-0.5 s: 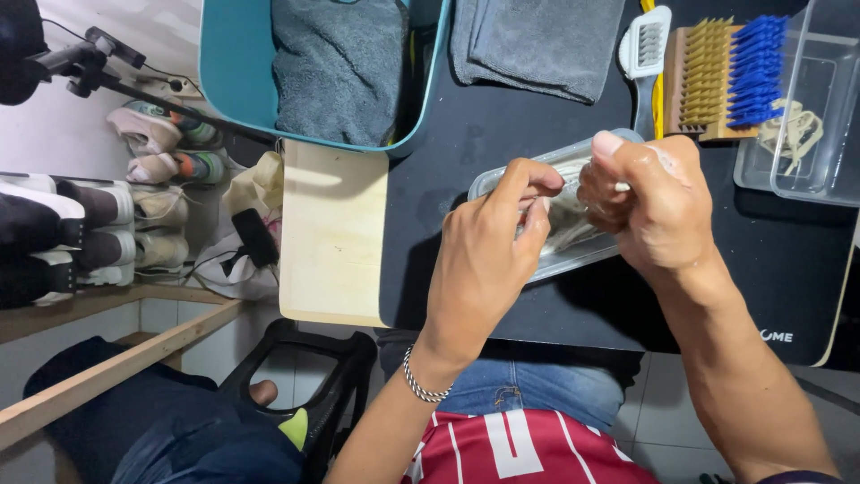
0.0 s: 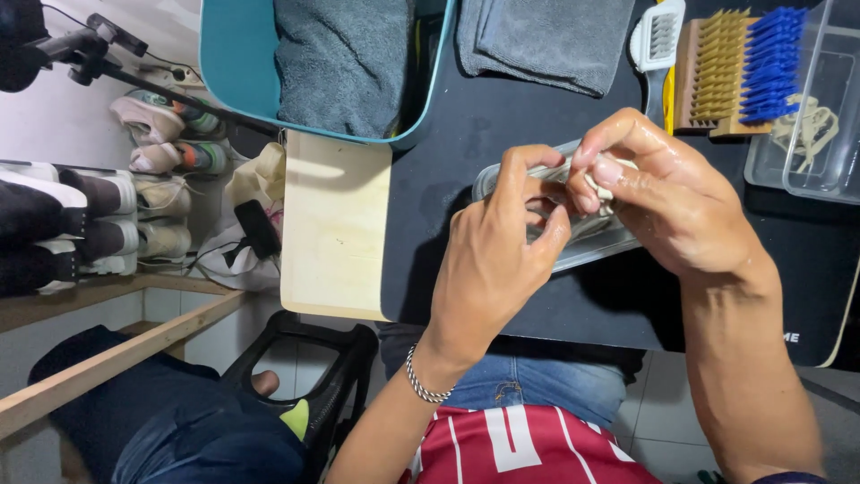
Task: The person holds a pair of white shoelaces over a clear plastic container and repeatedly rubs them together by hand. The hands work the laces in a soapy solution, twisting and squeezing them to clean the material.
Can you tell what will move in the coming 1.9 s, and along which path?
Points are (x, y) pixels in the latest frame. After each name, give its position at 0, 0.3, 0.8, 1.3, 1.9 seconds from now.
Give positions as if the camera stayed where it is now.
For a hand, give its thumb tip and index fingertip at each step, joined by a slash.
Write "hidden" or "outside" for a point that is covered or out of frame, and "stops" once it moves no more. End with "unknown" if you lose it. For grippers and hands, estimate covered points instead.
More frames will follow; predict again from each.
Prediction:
bunched white shoelace: (602, 188) (607, 198) (593, 197) (630, 171) hidden
left hand: (566, 212)/(555, 165) (634, 253)/(558, 149) (579, 221)/(567, 209) (568, 203)/(567, 186) (563, 202)/(566, 192)
right hand: (600, 169)/(582, 169) (600, 192)/(582, 176) (604, 195)/(575, 161) (621, 168)/(596, 175) (605, 148)/(627, 226)

